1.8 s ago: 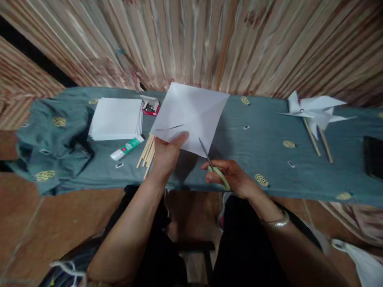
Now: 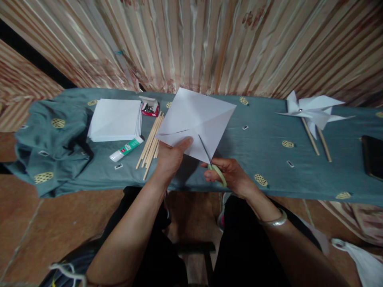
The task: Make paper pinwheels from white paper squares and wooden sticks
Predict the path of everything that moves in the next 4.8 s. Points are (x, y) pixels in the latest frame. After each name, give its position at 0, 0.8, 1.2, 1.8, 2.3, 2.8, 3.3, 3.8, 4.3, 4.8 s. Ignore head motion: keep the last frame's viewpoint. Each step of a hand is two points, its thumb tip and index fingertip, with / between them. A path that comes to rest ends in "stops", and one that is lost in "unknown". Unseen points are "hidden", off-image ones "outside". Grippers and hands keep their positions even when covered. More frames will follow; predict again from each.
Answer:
white paper square with diagonal slits: (196, 124) (198, 126) (199, 128) (199, 128) (198, 128) (186, 127) (208, 153) (216, 140) (206, 133) (176, 115)
green-handled scissors: (212, 163) (213, 164) (212, 164) (213, 164) (212, 165) (246, 148) (241, 142) (255, 135) (244, 139) (220, 163)
left hand: (193, 136)/(183, 121) (195, 138)/(185, 122) (196, 140)/(183, 122) (195, 140)/(183, 123) (195, 140)/(184, 123) (183, 138)/(175, 125) (197, 158)/(198, 152) (194, 136)/(200, 141) (204, 139)/(202, 135) (163, 122)/(164, 113)
right hand: (200, 177)/(202, 171) (200, 175)/(202, 170) (201, 175)/(202, 172) (201, 174)/(205, 175) (200, 174)/(200, 171) (238, 155)/(233, 153) (229, 152)/(229, 146) (235, 145)/(241, 138) (225, 142)/(230, 139) (216, 173)/(209, 169)

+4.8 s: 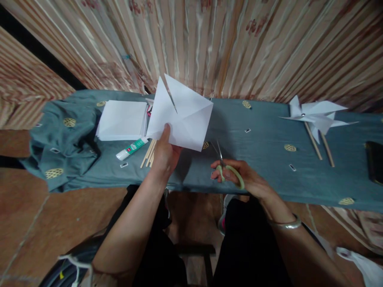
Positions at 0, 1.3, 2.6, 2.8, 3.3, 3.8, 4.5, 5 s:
white paper square with diagonal slits: (181, 117) (188, 122) (189, 122) (188, 121) (188, 119) (187, 119) (191, 122) (194, 122)
green-handled scissors: (223, 164) (212, 167) (213, 167) (212, 166) (213, 165) (213, 165) (214, 165) (216, 164)
left hand: (168, 124)/(170, 115) (177, 127)/(181, 121) (177, 127)/(178, 119) (177, 127)/(177, 117) (176, 126)/(176, 116) (175, 125)/(176, 117) (179, 126)/(180, 120) (181, 128)/(186, 123)
right hand: (219, 173)/(212, 170) (206, 178)/(205, 177) (205, 178)/(205, 177) (206, 179)/(206, 176) (206, 182)/(205, 175) (206, 181)/(206, 173) (207, 180)/(205, 173) (208, 177)/(207, 172)

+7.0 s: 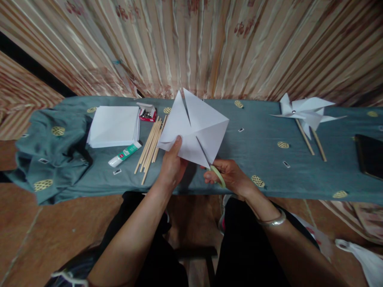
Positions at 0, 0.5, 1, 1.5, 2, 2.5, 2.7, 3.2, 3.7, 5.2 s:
white paper square with diagonal slits: (193, 130) (192, 130) (188, 129) (192, 146) (210, 137) (189, 123) (173, 115) stops
green-handled scissors: (211, 167) (210, 167) (207, 168) (250, 146) (242, 139) (221, 131) (208, 145) (201, 151) stops
left hand: (181, 135)/(185, 130) (181, 135)/(183, 129) (176, 133)/(179, 127) (179, 144)/(177, 137) (182, 135)/(198, 138) (180, 125)/(182, 122) (162, 119)/(162, 112) (163, 119)/(164, 116) (167, 121)/(167, 115) (179, 131)/(169, 117)
right hand: (199, 178)/(203, 174) (200, 178)/(203, 173) (197, 184)/(199, 176) (234, 159)/(236, 147) (224, 143)/(229, 141) (210, 132)/(210, 138) (206, 144)/(201, 154) (194, 154)/(195, 163) (194, 154)/(195, 162) (192, 160)/(196, 164)

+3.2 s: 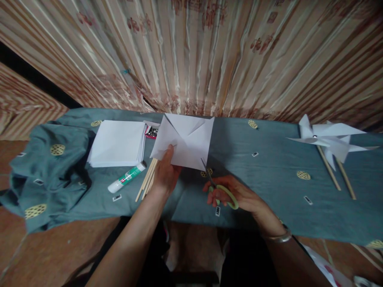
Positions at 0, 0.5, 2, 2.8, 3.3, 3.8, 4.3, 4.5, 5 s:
white paper square with diagonal slits: (184, 141) (186, 142) (185, 143) (182, 142) (188, 146) (191, 147) (190, 148) (190, 148) (194, 149)
left hand: (172, 143)/(174, 139) (177, 147)/(177, 140) (190, 160)/(179, 141) (186, 158)/(174, 140) (193, 163)/(182, 145) (194, 164)/(184, 147) (195, 164)/(184, 146) (194, 164)/(184, 148) (197, 166)/(188, 151)
right hand: (207, 193)/(205, 195) (208, 193)/(206, 194) (205, 203)/(206, 198) (203, 201)/(205, 195) stops

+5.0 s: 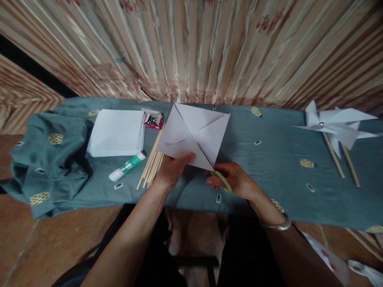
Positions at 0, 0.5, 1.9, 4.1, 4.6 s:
white paper square with diagonal slits: (194, 136) (196, 138) (212, 162) (209, 164) (209, 164)
green-handled scissors: (214, 170) (215, 170) (269, 169) (278, 163) (278, 163)
green and white glue stick: (127, 166) (127, 166) (127, 166) (134, 156) (216, 180)
white glue stick cap: (114, 175) (114, 175) (114, 175) (123, 177) (204, 193)
left hand: (197, 153)/(188, 139) (199, 155)/(191, 140) (214, 176)/(208, 165) (136, 170)/(136, 157) (221, 191)/(221, 187)
right hand: (204, 185)/(206, 180) (204, 185)/(207, 180) (265, 176)/(270, 162) (249, 166)/(243, 157) (217, 180)/(213, 176)

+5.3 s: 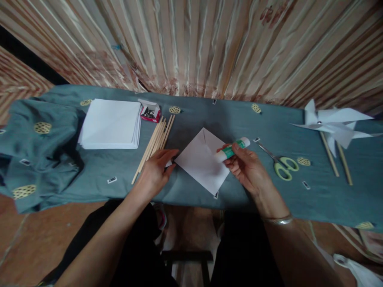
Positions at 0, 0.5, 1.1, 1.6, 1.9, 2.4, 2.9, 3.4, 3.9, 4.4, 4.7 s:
green and white glue stick: (232, 150) (227, 150) (235, 152) (237, 154) (236, 150) (233, 146) (226, 147) (222, 144) (217, 143) (214, 146) (214, 149)
white glue stick cap: (169, 163) (166, 165) (174, 172) stops
left hand: (174, 164)/(180, 154) (172, 168)/(176, 156) (177, 175)/(182, 165) (178, 178)/(177, 165) (199, 179)/(204, 167) (215, 184)/(215, 166) stops
right hand: (232, 144)/(225, 149) (227, 145)/(222, 149) (232, 147)/(227, 149) (232, 148)/(229, 150) (228, 147)/(227, 148) (239, 138)/(233, 143) (221, 145)/(223, 151) (213, 143)/(219, 148) (208, 146)/(216, 149) (206, 149)/(214, 153) (205, 152)/(213, 154)

